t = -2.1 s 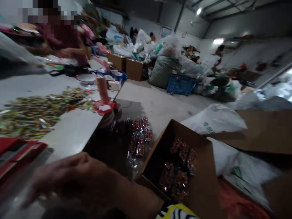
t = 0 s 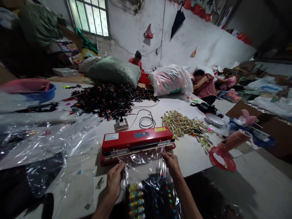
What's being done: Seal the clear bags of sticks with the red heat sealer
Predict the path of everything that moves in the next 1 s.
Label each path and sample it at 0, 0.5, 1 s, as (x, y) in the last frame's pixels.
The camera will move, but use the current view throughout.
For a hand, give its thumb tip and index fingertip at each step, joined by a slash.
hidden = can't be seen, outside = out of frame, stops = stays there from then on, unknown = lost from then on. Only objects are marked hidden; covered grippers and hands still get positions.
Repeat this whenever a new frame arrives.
left hand: (126, 162)/(125, 165) (117, 157)/(116, 158) (125, 145)/(122, 147)
right hand: (162, 151)/(164, 156) (164, 140)/(166, 143) unknown

